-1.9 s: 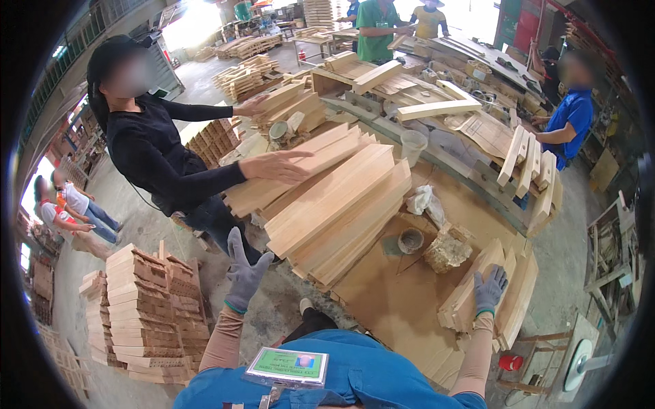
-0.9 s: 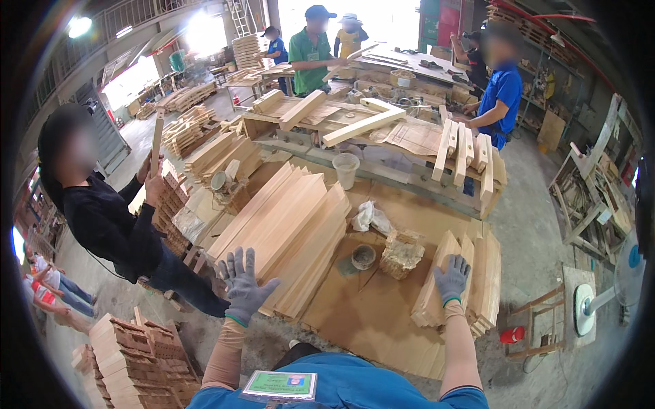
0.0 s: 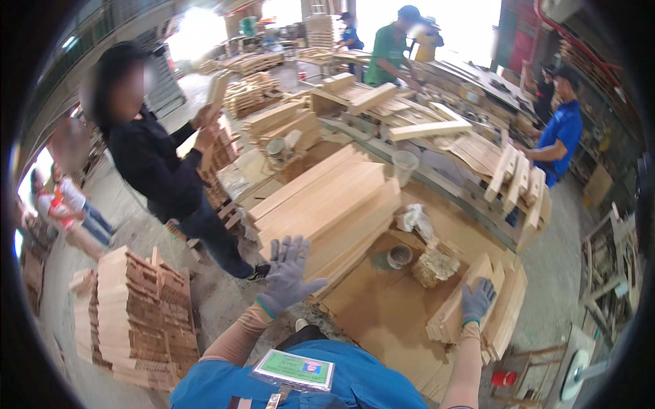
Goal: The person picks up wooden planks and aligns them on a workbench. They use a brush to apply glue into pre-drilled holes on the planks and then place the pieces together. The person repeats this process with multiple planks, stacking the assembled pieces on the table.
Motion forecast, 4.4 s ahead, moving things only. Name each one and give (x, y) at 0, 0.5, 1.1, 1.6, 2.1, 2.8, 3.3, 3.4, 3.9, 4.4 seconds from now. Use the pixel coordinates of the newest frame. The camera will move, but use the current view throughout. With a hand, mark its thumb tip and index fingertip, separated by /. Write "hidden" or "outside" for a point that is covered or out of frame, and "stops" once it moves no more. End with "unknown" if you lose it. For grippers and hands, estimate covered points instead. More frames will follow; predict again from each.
left hand: (323, 282)/(305, 241) (312, 279)/(295, 246) (304, 278)/(288, 247) (302, 280)/(287, 247) (300, 278)/(286, 247) (297, 273)/(287, 247) stops

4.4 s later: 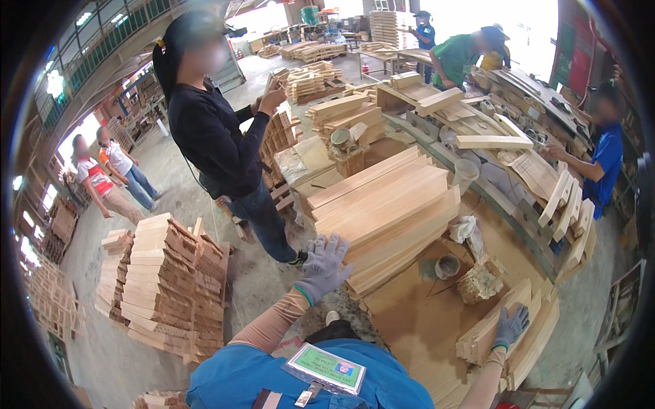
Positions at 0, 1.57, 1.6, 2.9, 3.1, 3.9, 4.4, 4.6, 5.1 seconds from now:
left hand: (350, 268)/(344, 241) (349, 272)/(344, 244) (349, 272)/(344, 244) (338, 265)/(334, 237) stops

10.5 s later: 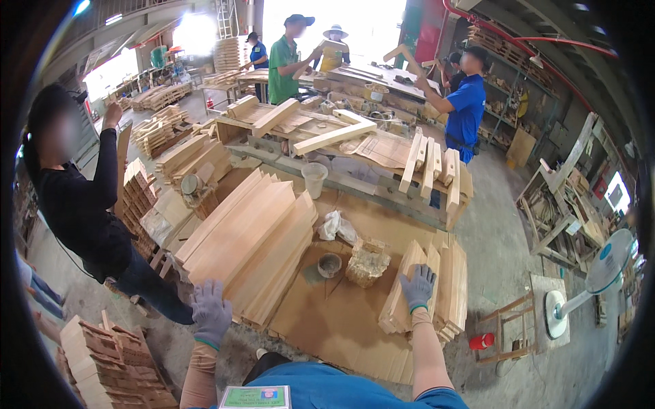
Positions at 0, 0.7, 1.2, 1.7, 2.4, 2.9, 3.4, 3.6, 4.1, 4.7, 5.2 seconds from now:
long and short wooden rail pair: (431, 166) (431, 166) (431, 166) (431, 166) (431, 166) (431, 166) (431, 166) (431, 166) (431, 166) (452, 175) (455, 176)
left hand: (225, 303)/(216, 282) (226, 303)/(218, 283) (225, 302)/(218, 284) (225, 300)/(218, 284) (219, 299)/(214, 282) (222, 302)/(217, 286) (274, 251)/(277, 225) (287, 230)/(286, 206) (285, 233)/(280, 208) (277, 237)/(274, 211) (275, 237)/(273, 212)
right hand: (401, 275)/(418, 265) (402, 276)/(419, 265) (402, 275)/(418, 266) (401, 276)/(418, 265) (401, 276)/(417, 266) (400, 276)/(417, 265) (404, 277)/(420, 267) (404, 276)/(419, 268) (427, 182)/(450, 170) (447, 178)/(459, 174) (407, 155)/(422, 153)

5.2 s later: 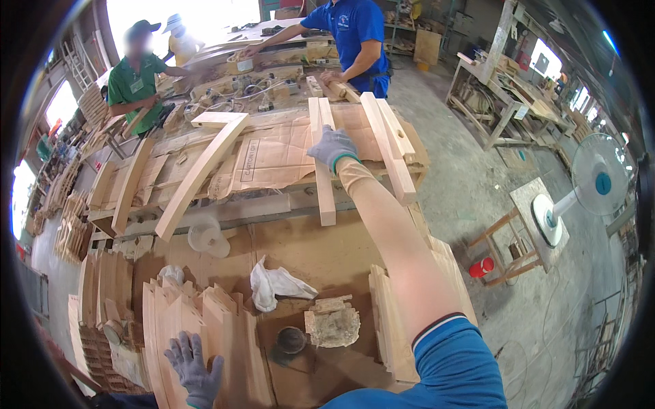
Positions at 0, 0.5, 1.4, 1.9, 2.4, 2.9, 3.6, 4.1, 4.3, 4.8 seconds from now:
long and short wooden rail pair: (323, 153) (356, 148) (359, 143) stops
thin glue brush: hidden hidden (313, 363) outside hidden hidden (486, 326) (461, 354) hidden hidden
pair of short drilled wooden planks: (391, 322) (391, 322) (391, 322) (391, 322) (391, 322) (391, 322) (397, 322) (409, 340) (389, 341) (395, 347)
left hand: (217, 363)/(193, 338) (217, 366)/(194, 341) (219, 344)/(194, 323) (261, 408)/(223, 391) outside outside (403, 353)/(395, 346) (391, 387)/(387, 373) (387, 393)/(387, 380) (397, 408)/(401, 384)
right hand: (307, 146)/(328, 129) (345, 143)/(364, 128) (319, 361)/(311, 342) (383, 396)/(377, 386) (413, 363)/(429, 345) (449, 327)/(477, 305) (452, 329)/(475, 307) (439, 344)/(452, 318) (410, 339)/(410, 318) (440, 353)/(439, 329)

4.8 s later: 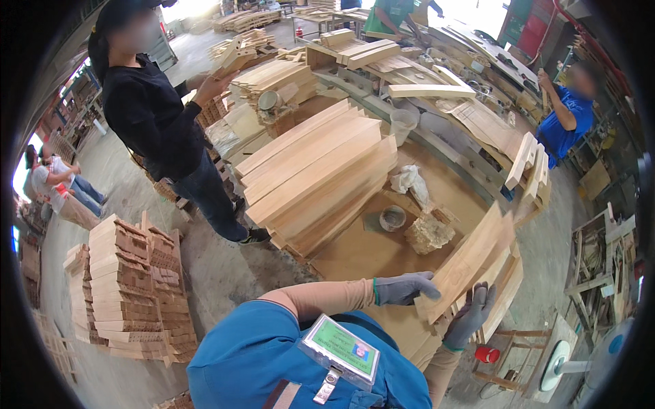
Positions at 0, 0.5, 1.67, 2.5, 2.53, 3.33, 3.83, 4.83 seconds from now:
thin glue brush: hidden hidden (275, 96) (292, 107) (294, 106) (283, 113) (257, 77) (251, 70)
pair of short drilled wooden planks: (466, 262) (438, 242) (204, 157) (212, 172) (212, 171) (211, 170) (219, 155) (227, 163)
left hand: (437, 295)/(448, 289) (417, 281)/(429, 242) (194, 157)/(215, 155) (201, 179)/(214, 177) (201, 178)/(214, 176) (202, 176)/(214, 171) (208, 153)/(224, 144) (210, 171)/(235, 149)
right hand: (482, 295)/(490, 285) (450, 243)/(459, 228) (287, 90)/(287, 90) (287, 104)/(288, 104) (289, 104)/(290, 105) (285, 108)/(283, 111) (257, 71)/(257, 75) (238, 77)/(244, 80)

